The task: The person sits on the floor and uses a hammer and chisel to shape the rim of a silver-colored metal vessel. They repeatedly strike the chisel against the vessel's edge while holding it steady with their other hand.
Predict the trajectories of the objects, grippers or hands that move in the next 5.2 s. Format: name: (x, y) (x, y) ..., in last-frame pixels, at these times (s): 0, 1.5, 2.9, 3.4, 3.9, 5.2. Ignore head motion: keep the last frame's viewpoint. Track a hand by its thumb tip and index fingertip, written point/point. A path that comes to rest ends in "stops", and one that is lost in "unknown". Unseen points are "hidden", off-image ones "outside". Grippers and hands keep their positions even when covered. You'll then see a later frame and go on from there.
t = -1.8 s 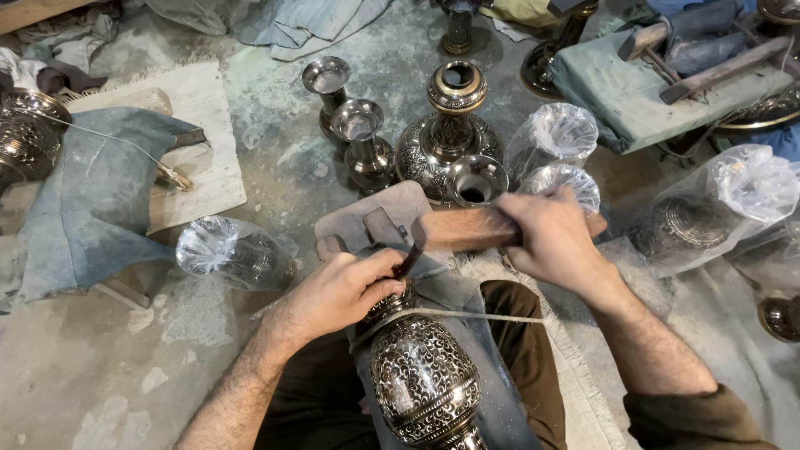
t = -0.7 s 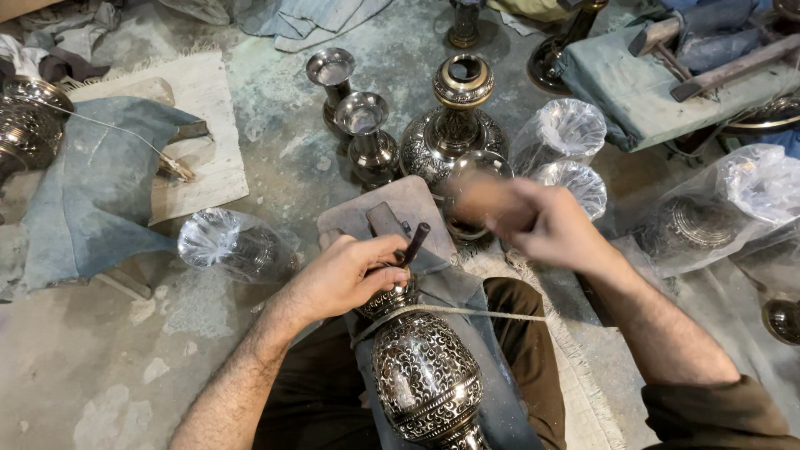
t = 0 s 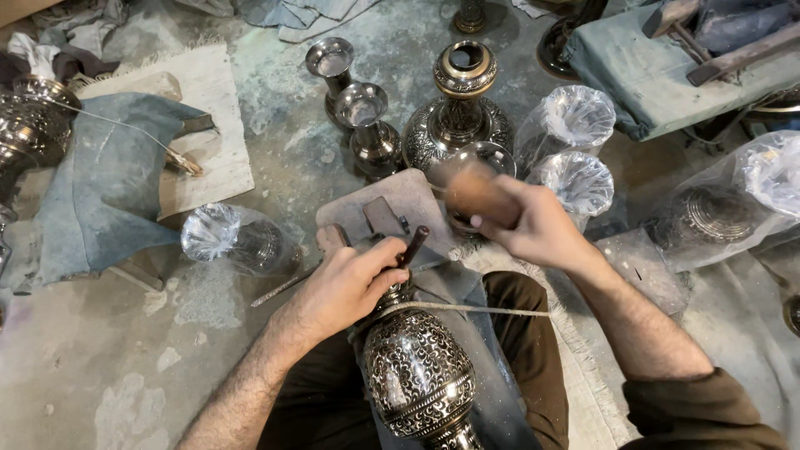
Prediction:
wooden striking bar (mallet): (500, 207) (510, 217) (494, 220) (519, 204) (522, 204) hidden
small dark metal chisel: (410, 251) (416, 249) (413, 250) (418, 250) (420, 248) (323, 381)
left hand: (405, 277)/(404, 252) (404, 275)/(410, 250) (411, 278)/(411, 250) (409, 278)/(412, 253) (411, 276)/(412, 251) (341, 388)/(334, 368)
right hand: (482, 227)/(479, 200) (514, 234)/(505, 210) (497, 239)/(492, 217) (486, 231)/(497, 221) (488, 229)/(494, 214) (542, 422)/(547, 400)

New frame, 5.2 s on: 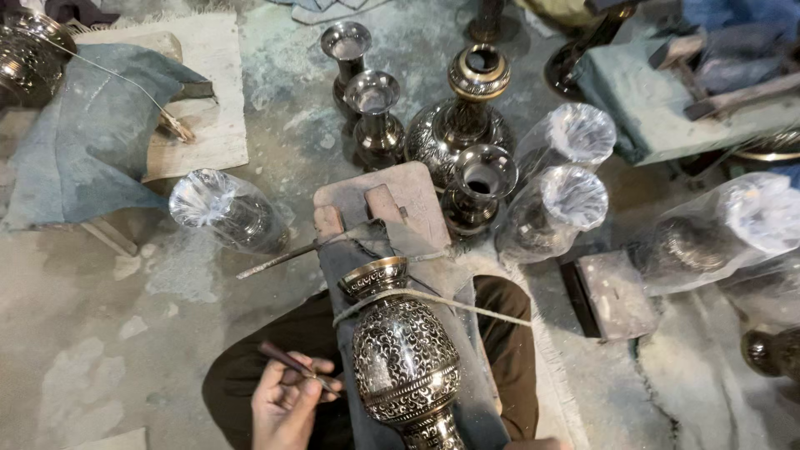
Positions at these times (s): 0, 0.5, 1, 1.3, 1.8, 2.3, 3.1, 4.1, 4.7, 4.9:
wooden striking bar (mallet): hidden (517, 412) (501, 416) (528, 414) (478, 303) (496, 252) (501, 228) (480, 260) (505, 222) (507, 220)
small dark metal chisel: (298, 366) (342, 291) (342, 295) (314, 280) (427, 241) (432, 251) (417, 247) (423, 245) (414, 244) (416, 253)
left hand: (315, 375)/(310, 354) (351, 317)/(346, 290) (352, 323)/(348, 297) (330, 302)/(328, 280) (421, 263)/(426, 234) (415, 268)/(428, 249) (410, 271)/(413, 246) (408, 269)/(417, 240) (403, 271)/(405, 242) (406, 275)/(409, 247)
right hand: (509, 428)/(516, 408) (499, 432)/(509, 406) (517, 423)/(528, 390) (526, 399)/(538, 360) (483, 327)/(492, 293) (488, 279)/(501, 237) (502, 246)/(507, 203) (477, 283)/(481, 236) (499, 244)/(505, 197) (505, 240)/(508, 193)

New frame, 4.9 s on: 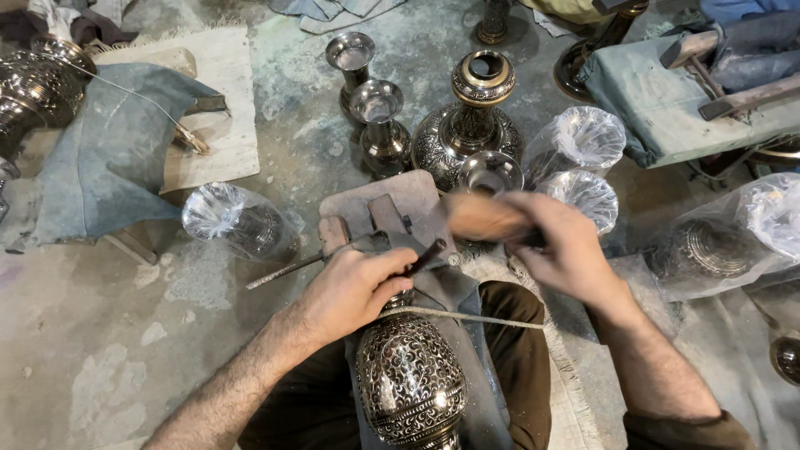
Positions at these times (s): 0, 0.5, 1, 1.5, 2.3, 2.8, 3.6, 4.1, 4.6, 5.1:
wooden striking bar (mallet): (515, 225) (491, 267) (519, 207) (523, 206) (505, 218) (506, 171) (536, 214) (533, 188) (477, 195) (492, 195)
small dark metal chisel: (421, 261) (416, 250) (418, 252) (407, 261) (410, 255) (393, 255) (411, 262) (401, 255) (385, 261) (391, 274)
left hand: (411, 283)/(414, 255) (407, 278)/(414, 252) (404, 279)/(410, 250) (400, 285)/(401, 257) (402, 283)/(406, 252) (392, 281)/(389, 252) (404, 287)/(408, 262) (395, 282)/(402, 254) (390, 286)/(391, 260) (394, 292)/(396, 273)
right hand: (513, 246)/(515, 198) (497, 289)/(494, 248) (507, 239)/(522, 180) (512, 231)/(499, 178) (516, 235)/(501, 187) (497, 213)/(470, 159) (528, 239)/(518, 187) (506, 239)/(512, 192) (492, 209)/(466, 149) (501, 216)/(460, 173)

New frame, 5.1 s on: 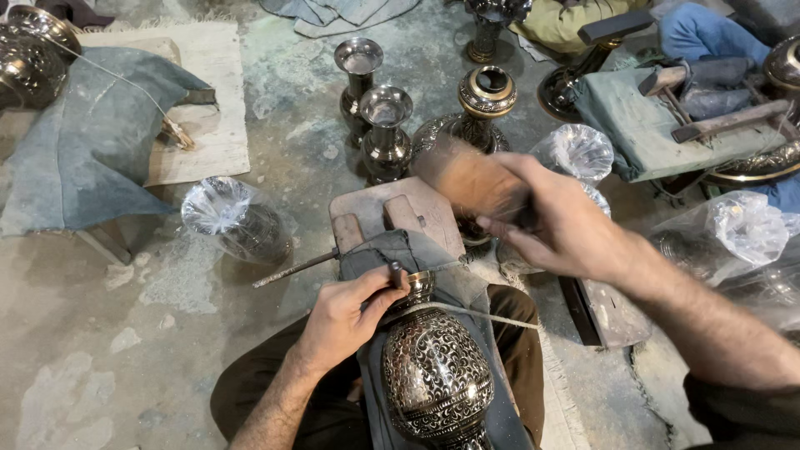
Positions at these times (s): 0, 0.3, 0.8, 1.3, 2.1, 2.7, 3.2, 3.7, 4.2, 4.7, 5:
wooden striking bar (mallet): (502, 200) (517, 222) (512, 215) (487, 184) (497, 210) (468, 183) (425, 221) (506, 216) (431, 189) (365, 216) (423, 210)
small dark metal chisel: (398, 275) (408, 274) (399, 268) (386, 274) (384, 276) (374, 282) (379, 288) (372, 286) (366, 289) (361, 297) (369, 301)
left hand: (400, 293)/(402, 274) (402, 291)/(408, 271) (399, 291)/(404, 271) (394, 292)/(393, 276) (391, 294)/(392, 271) (388, 294)/(382, 278) (395, 300)/(394, 287) (387, 299)/(384, 278) (384, 300)/(380, 287) stops
right hand: (508, 220)/(475, 177) (520, 235)/(498, 188) (516, 234)/(494, 185) (500, 203)/(460, 170) (499, 232)/(474, 189) (468, 202)/(414, 171) (455, 222)/(410, 185) (499, 248)/(456, 206) (424, 209)/(374, 183) (380, 227)/(339, 195) (411, 240)/(360, 211)

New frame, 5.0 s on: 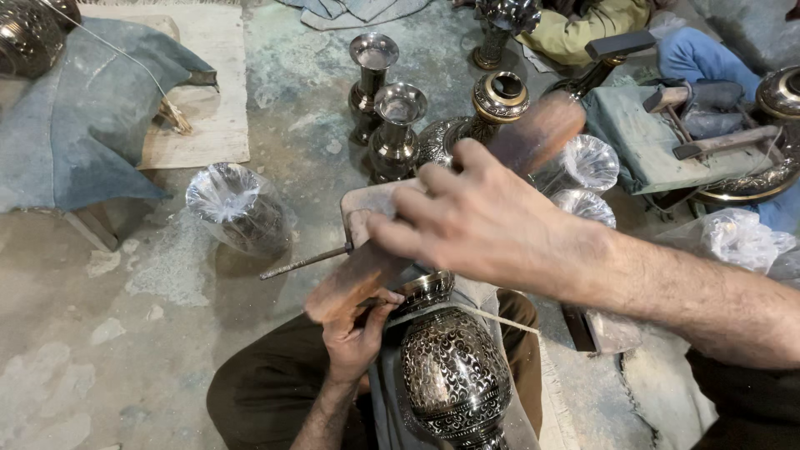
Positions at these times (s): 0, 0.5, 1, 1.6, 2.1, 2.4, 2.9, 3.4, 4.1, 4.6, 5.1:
wooden striking bar (mallet): (444, 210) (480, 219) (466, 210) (427, 235) (436, 230) (475, 223) (497, 210) (509, 221) (511, 225) (519, 230) (527, 233)
small dark metal chisel: (372, 300) (365, 298) (370, 294) (371, 294) (375, 291) (381, 291) (380, 285) (393, 282) (395, 285) (398, 285) (402, 283)
left hand: (391, 303)/(383, 284) (389, 305)/(387, 292) (388, 300)/(380, 287) (393, 298)/(392, 280) (395, 299)/(396, 274) (395, 299)/(398, 267) (392, 298)/(391, 284) (402, 295)/(396, 277) (404, 299)/(399, 289) stops
right hand: (428, 239)/(381, 207) (480, 235)/(447, 198) (449, 236)/(405, 195) (439, 242)/(415, 208) (459, 233)/(425, 203) (471, 229)/(435, 199) (482, 224)/(446, 190) (494, 236)/(487, 211) (507, 223)/(500, 208) (519, 221)/(517, 211) (526, 228)/(530, 217)

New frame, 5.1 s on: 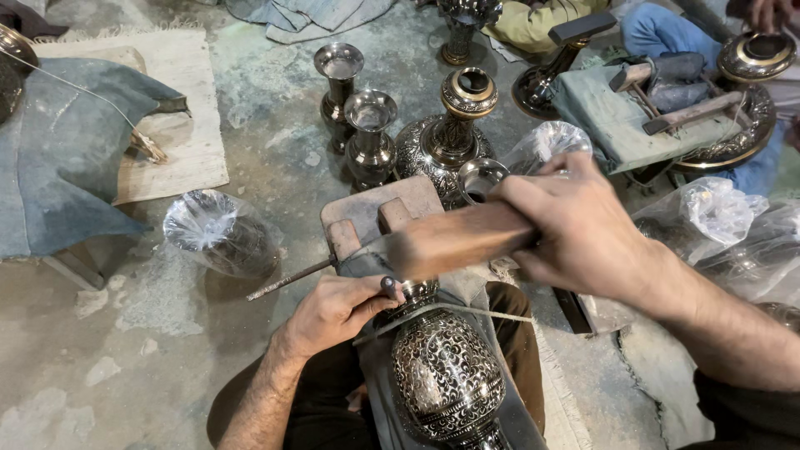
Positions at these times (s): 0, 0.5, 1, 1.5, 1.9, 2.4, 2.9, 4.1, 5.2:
wooden striking bar (mallet): (506, 225) (510, 220) (483, 223) (495, 220) (520, 225) (532, 224) (535, 231) (494, 228) (513, 234)
small dark metal chisel: (391, 289) (389, 278) (396, 280) (394, 278) (398, 280) (402, 279) (401, 283) (400, 273) (410, 269)
left hand: (393, 307)/(394, 293) (391, 300)/(396, 282) (399, 301)/(396, 278) (396, 299)/(392, 279) (397, 300)/(397, 279) (398, 299)/(398, 276) (396, 301)/(402, 276) (397, 295)/(393, 277) (399, 296)/(403, 272)
right hand: (505, 220)/(507, 209) (509, 236)/(504, 203) (482, 247)/(476, 220) (500, 236)/(492, 209) (509, 239)/(499, 214) (518, 239)/(511, 214) (526, 243)/(513, 216) (501, 248)/(484, 198) (497, 252)/(497, 218)

